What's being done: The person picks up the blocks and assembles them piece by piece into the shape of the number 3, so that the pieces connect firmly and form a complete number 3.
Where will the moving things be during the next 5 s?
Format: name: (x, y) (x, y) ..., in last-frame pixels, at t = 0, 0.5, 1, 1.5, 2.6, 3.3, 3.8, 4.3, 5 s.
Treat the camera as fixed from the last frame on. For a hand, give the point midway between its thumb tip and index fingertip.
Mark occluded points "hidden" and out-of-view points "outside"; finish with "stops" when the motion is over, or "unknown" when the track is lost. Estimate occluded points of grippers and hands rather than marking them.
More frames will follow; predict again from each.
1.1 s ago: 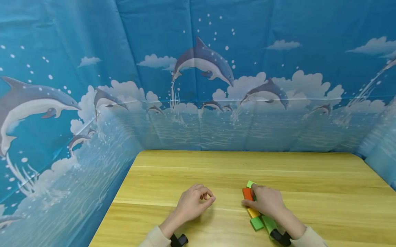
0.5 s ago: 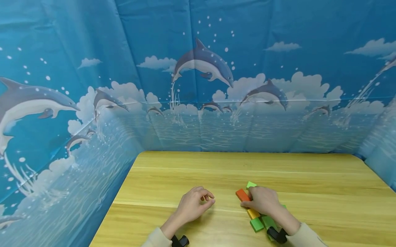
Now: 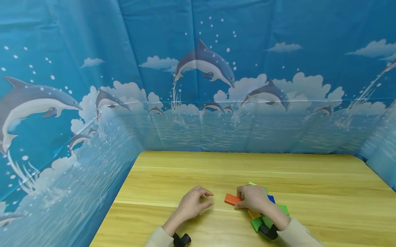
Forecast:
orange rectangular block: (233, 200) (226, 202) (223, 203) stops
yellow square block: (254, 214) (254, 214) (254, 214) (254, 214) (254, 214) (254, 214) (253, 211) (251, 212) (241, 207)
right hand: (243, 204) (235, 205) (232, 206) (231, 206) (231, 206) (257, 208) (261, 216) (259, 215) (248, 209)

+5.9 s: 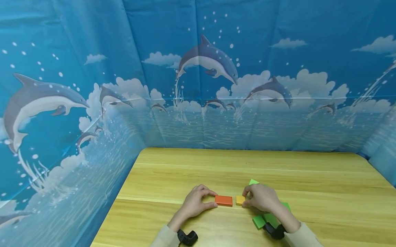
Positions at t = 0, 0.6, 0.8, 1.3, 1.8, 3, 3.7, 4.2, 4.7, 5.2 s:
lime green square block: (254, 182) (254, 182) (254, 182) (254, 182) (254, 182) (254, 183) (248, 184) (245, 186) (245, 188) (243, 190)
right hand: (249, 202) (245, 202) (245, 202) (245, 202) (245, 203) (259, 186) (256, 186) (251, 186) (254, 188) (251, 192)

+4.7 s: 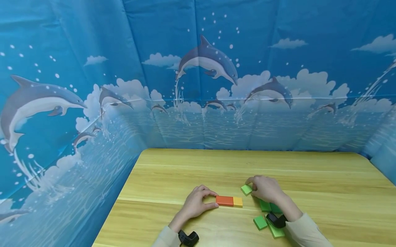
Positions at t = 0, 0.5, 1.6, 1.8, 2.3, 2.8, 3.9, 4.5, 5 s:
green square block: (260, 222) (260, 222) (260, 222) (260, 222) (260, 222) (260, 222) (259, 222) (248, 218) (243, 214)
right hand: (255, 189) (252, 193) (249, 194) (249, 195) (249, 195) (252, 196) (267, 225) (255, 221) (251, 216)

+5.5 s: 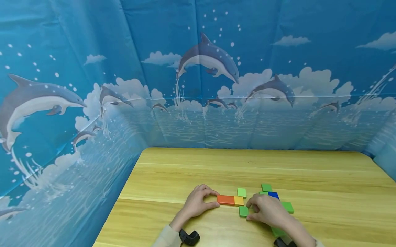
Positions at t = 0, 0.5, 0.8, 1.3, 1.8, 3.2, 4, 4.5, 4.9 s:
green rectangular block: (264, 193) (264, 193) (264, 193) (264, 193) (264, 193) (264, 193) (264, 193) (266, 202) (268, 206)
long lime green block: (278, 232) (278, 232) (278, 232) (278, 232) (278, 232) (286, 226) (294, 229) stops
right hand: (252, 214) (251, 213) (251, 213) (253, 210) (269, 210) (285, 225) (283, 212) (270, 200) (270, 205)

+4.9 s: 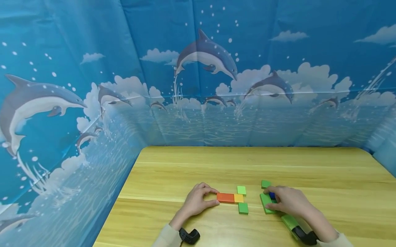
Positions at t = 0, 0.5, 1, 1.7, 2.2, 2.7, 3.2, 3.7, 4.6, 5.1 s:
green square block: (266, 184) (266, 184) (266, 184) (264, 187) (260, 195) (259, 203) (259, 213) (258, 217) (249, 222) (246, 221)
green rectangular block: (267, 202) (273, 213) (276, 211) stops
right hand: (269, 201) (275, 211) (274, 202) (269, 189) (265, 196) (265, 206) (266, 216) (265, 219) (257, 228) (255, 226)

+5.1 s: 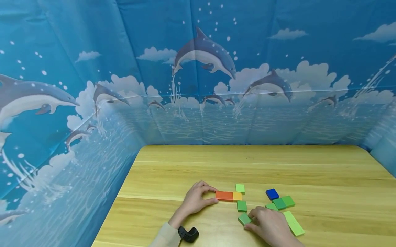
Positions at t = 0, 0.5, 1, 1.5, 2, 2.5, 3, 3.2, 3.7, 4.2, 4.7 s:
green rectangular block: (271, 207) (271, 207) (271, 207) (271, 207) (275, 214) (271, 219) (268, 233) (264, 238) (246, 241) (230, 235) (225, 229)
right hand: (253, 224) (253, 223) (253, 222) (283, 209) (281, 219) (278, 224) (277, 238) (274, 242) (253, 244) (239, 238) (232, 230)

